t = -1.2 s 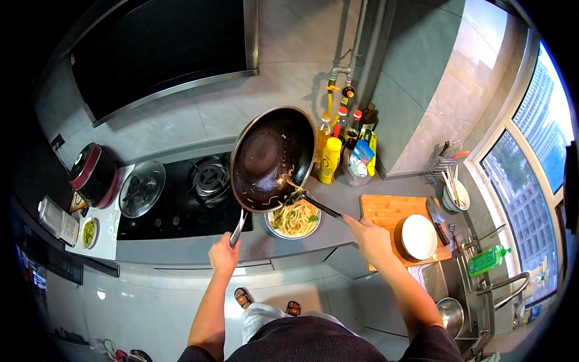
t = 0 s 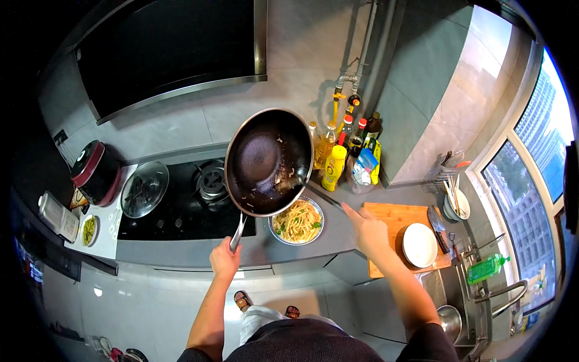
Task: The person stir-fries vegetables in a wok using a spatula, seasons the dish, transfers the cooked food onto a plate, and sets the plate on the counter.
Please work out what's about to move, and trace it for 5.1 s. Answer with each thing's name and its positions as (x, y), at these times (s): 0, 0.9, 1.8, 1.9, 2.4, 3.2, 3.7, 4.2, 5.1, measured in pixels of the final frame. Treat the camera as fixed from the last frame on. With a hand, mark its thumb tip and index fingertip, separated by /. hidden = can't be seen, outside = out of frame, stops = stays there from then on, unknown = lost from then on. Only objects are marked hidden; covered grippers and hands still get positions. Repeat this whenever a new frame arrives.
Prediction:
black wok with steel handle: (269, 163) (231, 163) (208, 165) stops
metal spatula with dark handle: (317, 189) (236, 188) (214, 184) stops
blue-rimmed plate of stir-fried vegetables: (296, 221) (296, 221) (296, 221) (296, 221) (296, 221) (284, 232) (180, 272) (110, 271) (107, 232)
left hand: (240, 246)/(232, 247) (199, 236)/(194, 234) (171, 217)/(167, 218) (169, 213)/(165, 203) (250, 233)/(251, 226) (262, 244)/(263, 243) (171, 293)/(173, 292) (103, 289)/(107, 288) (90, 245)/(90, 247)
right hand: (359, 227)/(346, 206) (254, 209)/(248, 212) (221, 191)/(213, 200) (226, 195)/(218, 203) (314, 235)/(311, 238) (306, 243)/(309, 231) (200, 272)/(199, 257) (123, 269)/(124, 259) (112, 232)/(116, 228)

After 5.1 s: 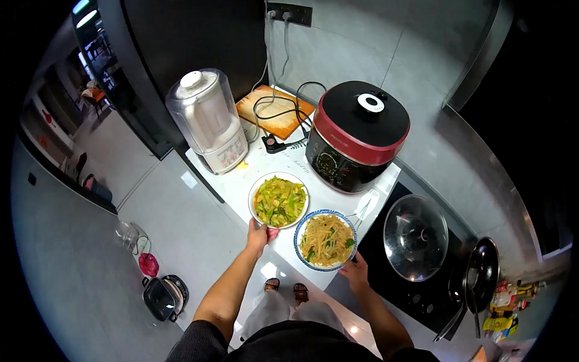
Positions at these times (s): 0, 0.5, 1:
blue-rimmed plate of stir-fried vegetables: (326, 240) (315, 231) (308, 221)
white plate of green vegetables: (279, 200) (272, 192) (263, 184)
left hand: (265, 223)/(258, 217) (256, 210)/(255, 205) (248, 203)/(248, 204)
right hand: (344, 257)/(348, 247) (330, 256)/(335, 244) (318, 246)/(326, 236)

